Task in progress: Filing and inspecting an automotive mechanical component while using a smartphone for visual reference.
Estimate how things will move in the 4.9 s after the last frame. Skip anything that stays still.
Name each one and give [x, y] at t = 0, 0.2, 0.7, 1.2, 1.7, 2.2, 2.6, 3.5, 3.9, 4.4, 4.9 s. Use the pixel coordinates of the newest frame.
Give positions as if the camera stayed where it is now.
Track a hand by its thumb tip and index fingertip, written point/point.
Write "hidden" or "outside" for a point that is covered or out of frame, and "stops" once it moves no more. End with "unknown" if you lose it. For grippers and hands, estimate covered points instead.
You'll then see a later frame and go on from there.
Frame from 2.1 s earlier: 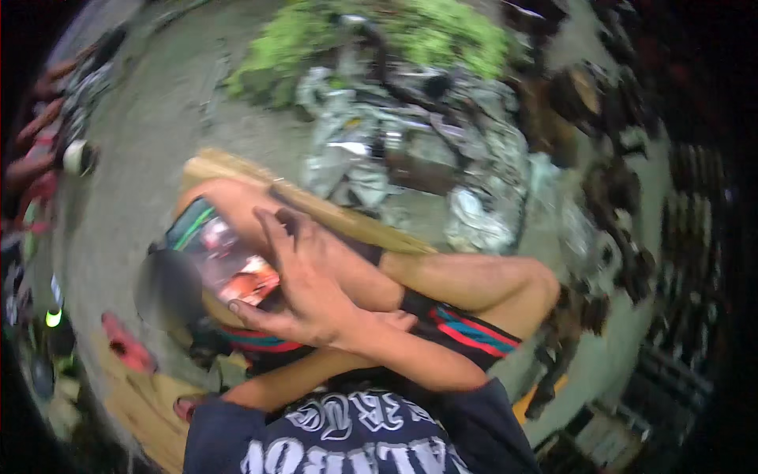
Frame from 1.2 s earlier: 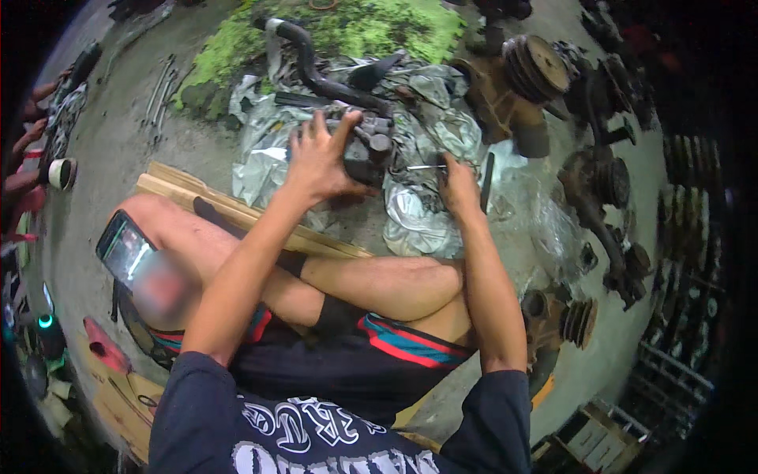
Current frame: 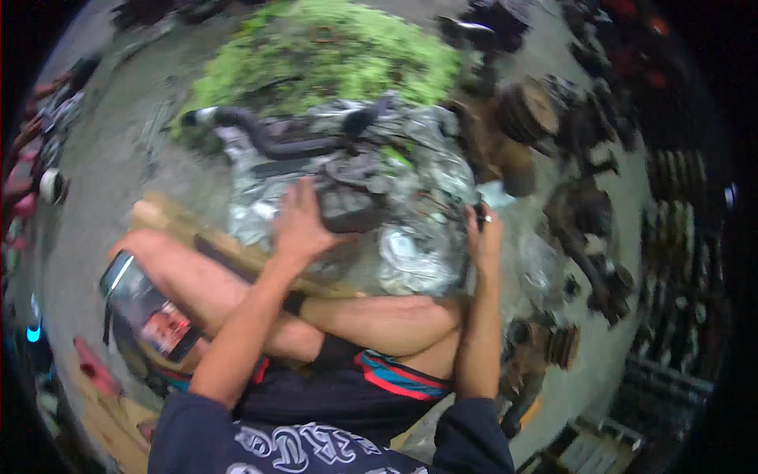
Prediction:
grey metal pump housing: [346, 198] [369, 200] [355, 196] [379, 199] [371, 200] [375, 200] [375, 202] [379, 199] [372, 197] [371, 199] [363, 201]
large dark flat file: [470, 270] [470, 270] [475, 226] [523, 230] [381, 208] [338, 188] [358, 201] [414, 239] [412, 247] [414, 251] [372, 216]
thin metal needle file: [482, 213] [494, 204] [469, 207] [444, 210] stops
left hand: [349, 237]/[304, 178] [370, 239]/[319, 175] [354, 240]/[310, 172] [355, 237]/[336, 171] [354, 230]/[326, 171] [357, 229]/[327, 174] [347, 216]/[335, 176] [361, 227]/[332, 169] [360, 227]/[329, 169] [359, 229]/[329, 171] [356, 232]/[323, 170]
right hand: [465, 208]/[473, 207] [476, 193]/[486, 200] [465, 252]/[477, 254] [524, 254]/[536, 242] [421, 260]/[418, 228] [393, 231]/[383, 190] [400, 262]/[386, 216] [434, 292]/[434, 256] [431, 293]/[435, 262] [429, 291]/[436, 261] [405, 268]/[397, 230]

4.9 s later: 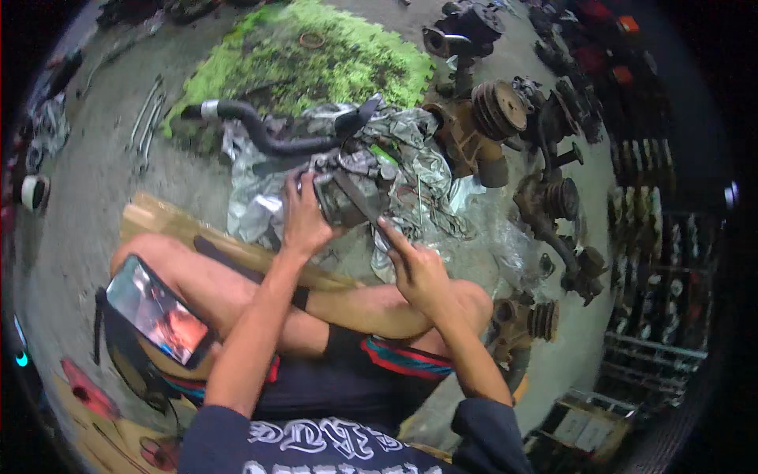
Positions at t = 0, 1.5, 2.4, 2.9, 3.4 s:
grey metal pump housing: [346, 197] [336, 194] [340, 205] [341, 202] [332, 204]
large dark flat file: [365, 207] [360, 217] [408, 238] [454, 220] [454, 220]
left hand: [344, 225]/[311, 169] [326, 162]/[338, 154] [332, 168]/[332, 150] [337, 223]/[302, 185] [338, 234]/[291, 189]
right hand: [396, 253]/[387, 219] [368, 278]/[368, 231] [435, 279]/[426, 242] [413, 215]/[417, 206] [409, 213]/[420, 211]

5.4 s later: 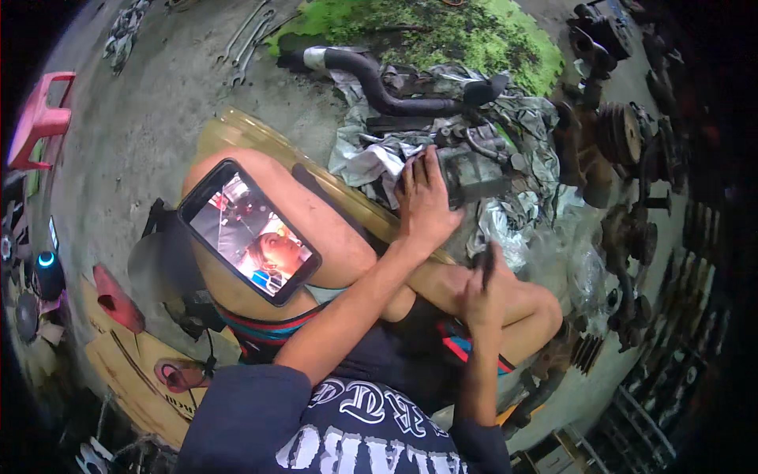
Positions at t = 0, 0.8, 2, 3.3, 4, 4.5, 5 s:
thin metal needle file: [489, 258] [505, 191] [497, 194] [497, 189] [496, 183] [492, 187] [490, 171]
right hand: [480, 259]/[489, 228] [500, 240]/[505, 190] [500, 240]/[495, 188] [506, 235]/[499, 190] [509, 233]/[505, 190] [501, 242]/[499, 194] [496, 232]/[494, 178]

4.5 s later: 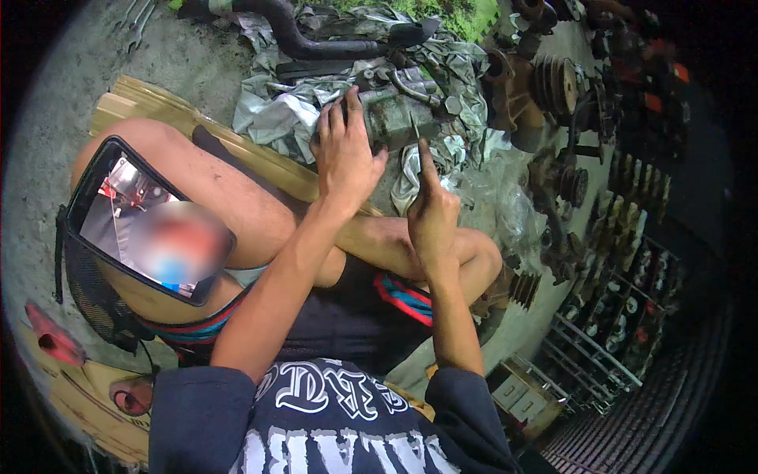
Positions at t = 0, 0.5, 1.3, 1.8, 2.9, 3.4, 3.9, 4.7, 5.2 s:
black smartphone: [148, 220] [148, 220] [148, 220] [148, 220] [148, 220] [151, 218] [143, 213] [118, 216] [118, 216]
grey metal pump housing: [390, 120] [381, 115] [398, 114] [395, 111] [393, 102] [404, 106] [402, 112] [393, 115] [385, 118]
thin metal needle file: [417, 130] [414, 114] [415, 125] [410, 112] [408, 72] [186, 147] [179, 144] [417, 164] [381, 138]
left hand: [382, 148]/[353, 88] [377, 146]/[348, 84] [388, 148]/[354, 86] [387, 148]/[354, 87] [392, 138]/[360, 90] [398, 148]/[357, 91] [397, 150]/[356, 91] [361, 157]/[330, 99] [359, 154]/[329, 100]
right hand: [430, 188]/[427, 138] [425, 178]/[421, 121] [429, 172]/[420, 125] [423, 164]/[416, 120] [407, 117]/[399, 105] [189, 292]/[205, 179] [152, 284]/[185, 181] [421, 199]/[421, 166] [401, 191]/[393, 147]

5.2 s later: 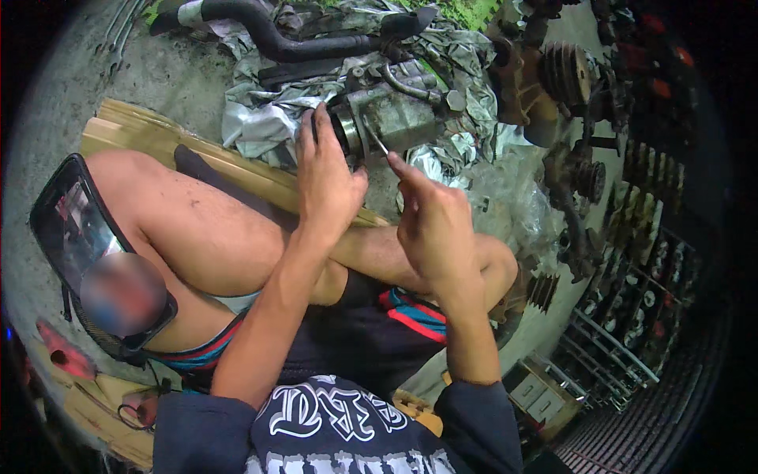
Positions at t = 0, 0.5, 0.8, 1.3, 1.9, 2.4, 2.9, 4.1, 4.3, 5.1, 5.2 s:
thin metal needle file: [380, 143] [375, 137] [373, 136] [384, 142] [377, 132] [387, 124] [390, 137] [454, 149] [441, 147] [447, 152] [441, 148]
left hand: [359, 161]/[323, 104] [359, 161]/[319, 102] [360, 155]/[317, 99] [370, 162]/[323, 103] [378, 161]/[324, 105] [378, 163]/[326, 105] [387, 164]/[330, 106] [370, 162]/[319, 105] stops
right hand: [405, 201]/[394, 153] [387, 193]/[387, 149] [383, 192]/[383, 152] [406, 179]/[401, 154] [400, 174]/[395, 150] [431, 168]/[412, 132] [422, 159]/[406, 140] [421, 135]/[415, 124] [411, 135]/[406, 125] [422, 143]/[410, 137] [423, 140]/[411, 131]

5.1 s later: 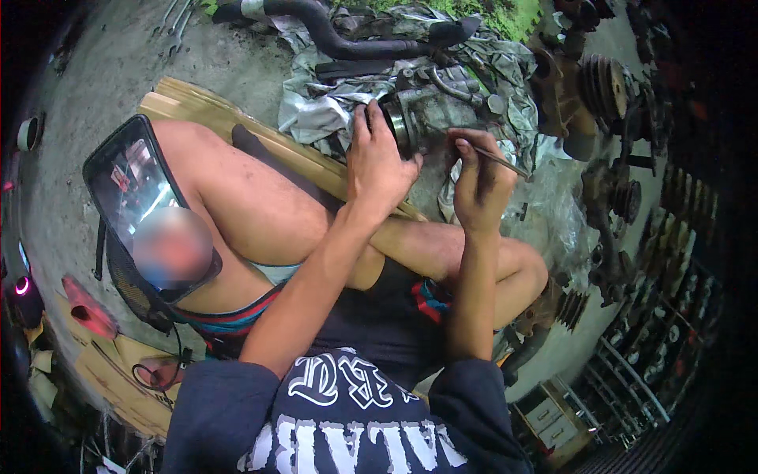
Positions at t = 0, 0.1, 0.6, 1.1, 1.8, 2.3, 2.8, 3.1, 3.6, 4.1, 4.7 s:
grey metal pump housing: [431, 120] [427, 120] [428, 119] [421, 122] [420, 120] [441, 119] [442, 120] [447, 118] [436, 120] [431, 115] [438, 121]
large dark flat file: hidden hidden hidden hidden [520, 160] [597, 194] [414, 121] [437, 137] [419, 114] [412, 103] [415, 115]
thin metal needle file: [486, 154] [480, 150] [486, 143] [583, 187] [487, 151] stops
left hand: [415, 155]/[369, 102] [414, 155]/[368, 101] [416, 156]/[370, 102] [398, 149]/[360, 99] [399, 149]/[358, 100] [419, 154]/[375, 102] [405, 158]/[371, 103] [400, 152]/[376, 106] [380, 143]/[364, 101] stops
right hand: [462, 144]/[451, 137] [464, 140]/[453, 131] [468, 138]/[457, 133] [562, 170]/[550, 164] [514, 181]/[521, 185] [581, 197]/[589, 194] [439, 171]/[448, 159] [447, 182]/[456, 175] [419, 175]/[435, 172] [416, 161]/[432, 160] [422, 175]/[434, 172]

